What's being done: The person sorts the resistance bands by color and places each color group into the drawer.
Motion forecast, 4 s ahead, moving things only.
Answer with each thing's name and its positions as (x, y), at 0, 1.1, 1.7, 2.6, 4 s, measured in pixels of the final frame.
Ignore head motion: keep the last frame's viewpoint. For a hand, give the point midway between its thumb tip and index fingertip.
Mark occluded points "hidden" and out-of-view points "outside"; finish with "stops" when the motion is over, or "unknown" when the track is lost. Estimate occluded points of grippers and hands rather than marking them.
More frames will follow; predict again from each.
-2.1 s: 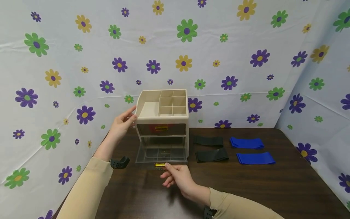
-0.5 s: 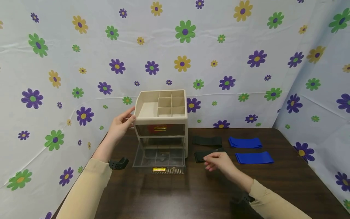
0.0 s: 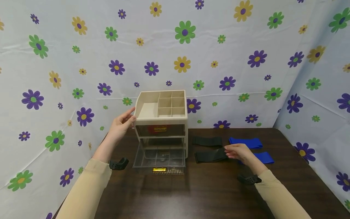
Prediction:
right hand: (226, 149) (227, 156) (226, 158) (226, 156) (225, 140)

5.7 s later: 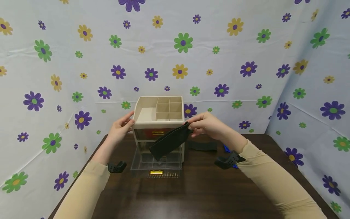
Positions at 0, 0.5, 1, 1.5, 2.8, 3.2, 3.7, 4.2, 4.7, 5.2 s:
black resistance band: (170, 142) (151, 147) (154, 156) (157, 159) (163, 158) stops
black resistance band: (203, 146) (203, 146) (203, 146) (203, 146) (203, 146) (203, 146) (203, 146) (207, 137) (206, 138) (204, 135)
right hand: (186, 127) (165, 135) (166, 147) (165, 151) (198, 138) (213, 139) (218, 142) (216, 146) (216, 145) (215, 142)

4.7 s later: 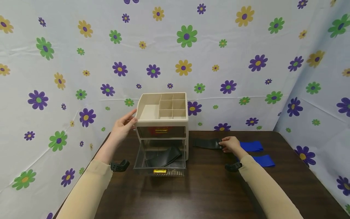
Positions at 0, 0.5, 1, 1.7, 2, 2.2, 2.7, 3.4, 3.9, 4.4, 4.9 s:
black resistance band: (208, 144) (207, 142) (210, 139) (211, 135) (210, 134) (210, 136) (201, 139) (171, 144) (153, 146) (155, 150) (163, 156)
right hand: (221, 143) (220, 140) (219, 132) (219, 125) (219, 123) (218, 124) (211, 123) (180, 127) (161, 130) (162, 138) (170, 146)

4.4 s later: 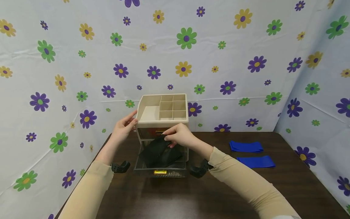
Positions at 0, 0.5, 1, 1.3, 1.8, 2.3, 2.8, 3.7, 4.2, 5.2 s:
clear drawer with gold handle: (161, 162) (161, 162) (161, 162) (161, 162) (161, 162) (161, 162) (161, 162) (161, 160) (160, 156) (162, 147)
black resistance band: (155, 150) (163, 155) (164, 157) (165, 155) (165, 155) (165, 155) (165, 155) (165, 155) (165, 155) hidden
right hand: (162, 138) (170, 145) (172, 149) (176, 148) (182, 163) (170, 182) (162, 183) (160, 176) (160, 170) (163, 150)

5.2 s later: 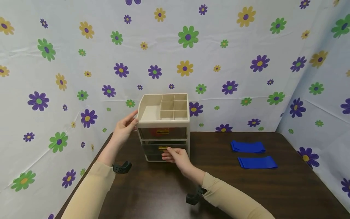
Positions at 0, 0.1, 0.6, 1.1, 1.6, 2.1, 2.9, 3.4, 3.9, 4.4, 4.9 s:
clear drawer with gold handle: (160, 158) (160, 158) (160, 158) (160, 158) (165, 156) (165, 156) (164, 166) (163, 170) stops
right hand: (164, 151) (165, 150) (166, 149) (169, 160) (168, 159) (167, 159) (164, 176) (163, 184) (164, 186) (165, 186) (176, 189)

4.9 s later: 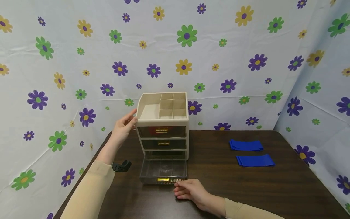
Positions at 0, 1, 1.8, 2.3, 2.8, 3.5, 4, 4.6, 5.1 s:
blue resistance band: (255, 161) (255, 161) (255, 161) (257, 161) (257, 160) (258, 159) (255, 155) (248, 149) (237, 152)
right hand: (175, 187) (254, 153) (275, 160) (273, 160) unknown

